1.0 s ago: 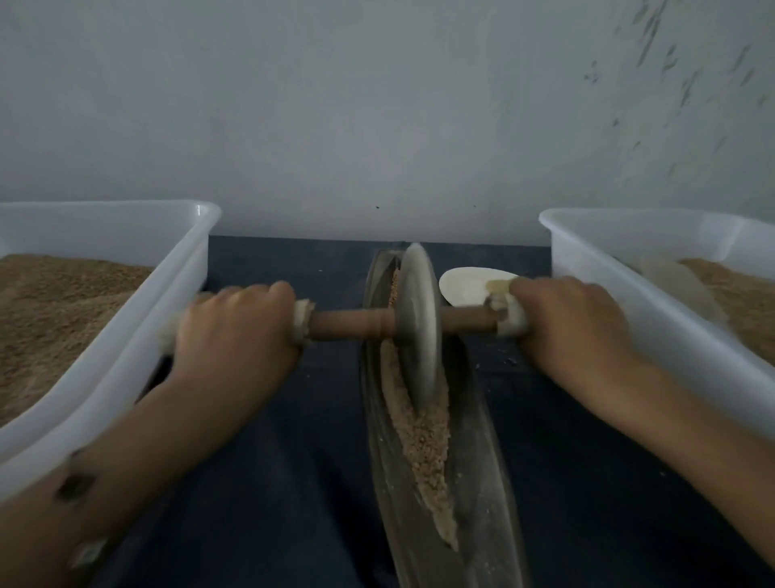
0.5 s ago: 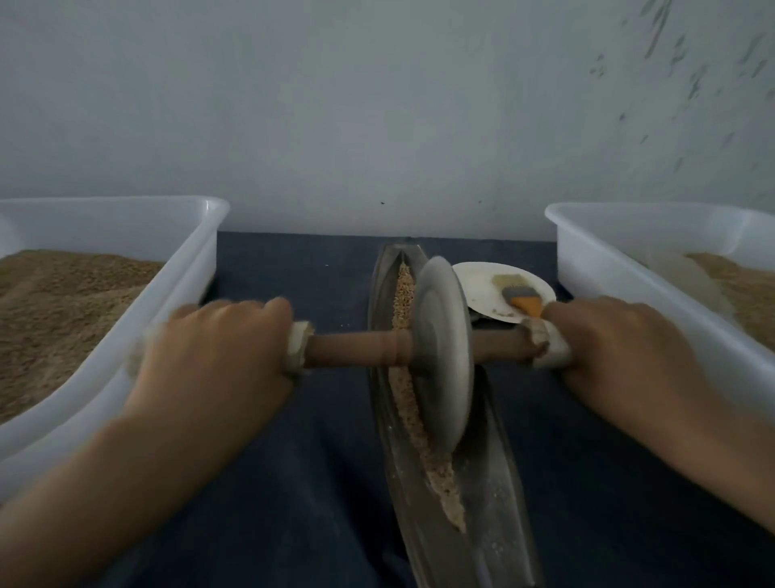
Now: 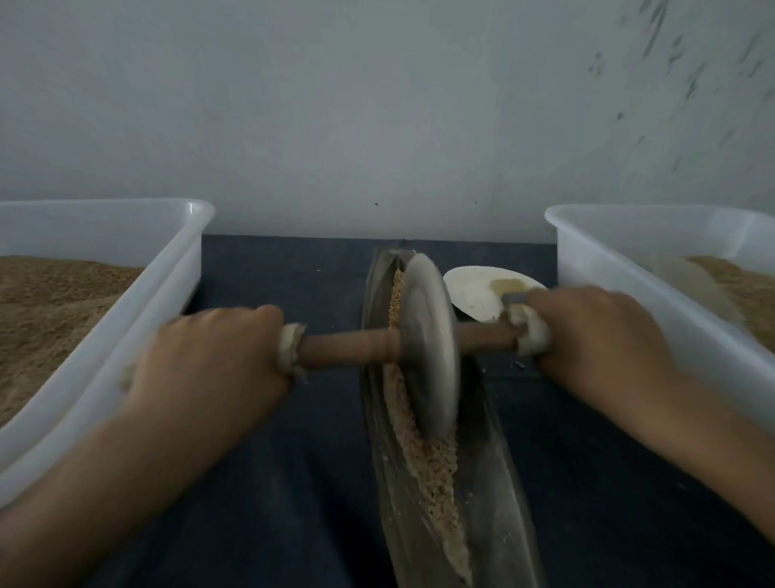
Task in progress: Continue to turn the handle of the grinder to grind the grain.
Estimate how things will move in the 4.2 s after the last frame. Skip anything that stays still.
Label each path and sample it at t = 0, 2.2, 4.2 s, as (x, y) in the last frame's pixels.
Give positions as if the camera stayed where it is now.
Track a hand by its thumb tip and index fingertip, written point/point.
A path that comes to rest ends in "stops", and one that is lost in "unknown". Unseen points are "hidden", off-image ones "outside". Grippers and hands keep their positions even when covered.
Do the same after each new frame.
metal grinding wheel with wooden handle: (429, 343) (414, 301) (433, 365)
left hand: (285, 347)/(263, 346) (293, 303)/(276, 304) (277, 363)/(255, 363)
right hand: (541, 336)/(532, 329) (522, 298)/(515, 285) (564, 362)/(565, 353)

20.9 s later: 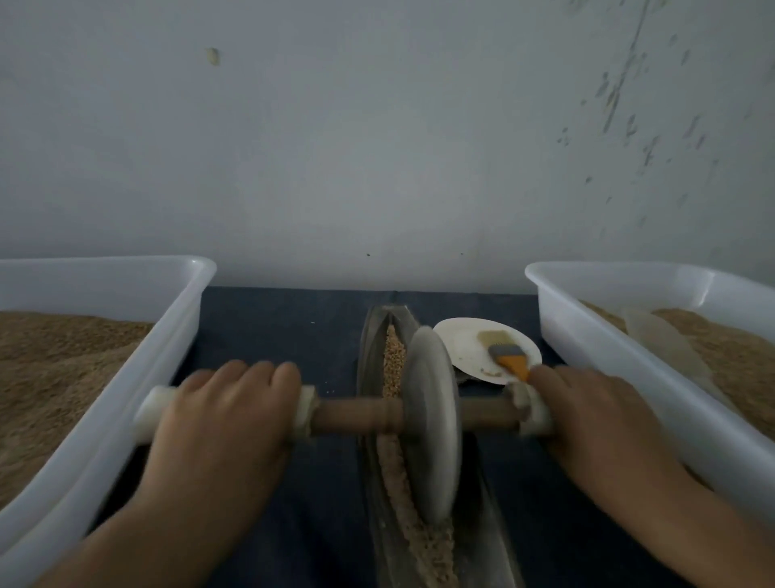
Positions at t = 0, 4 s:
left hand: (271, 460)/(278, 427) (278, 427)/(280, 406)
right hand: (539, 434)/(522, 403) (521, 418)/(511, 393)

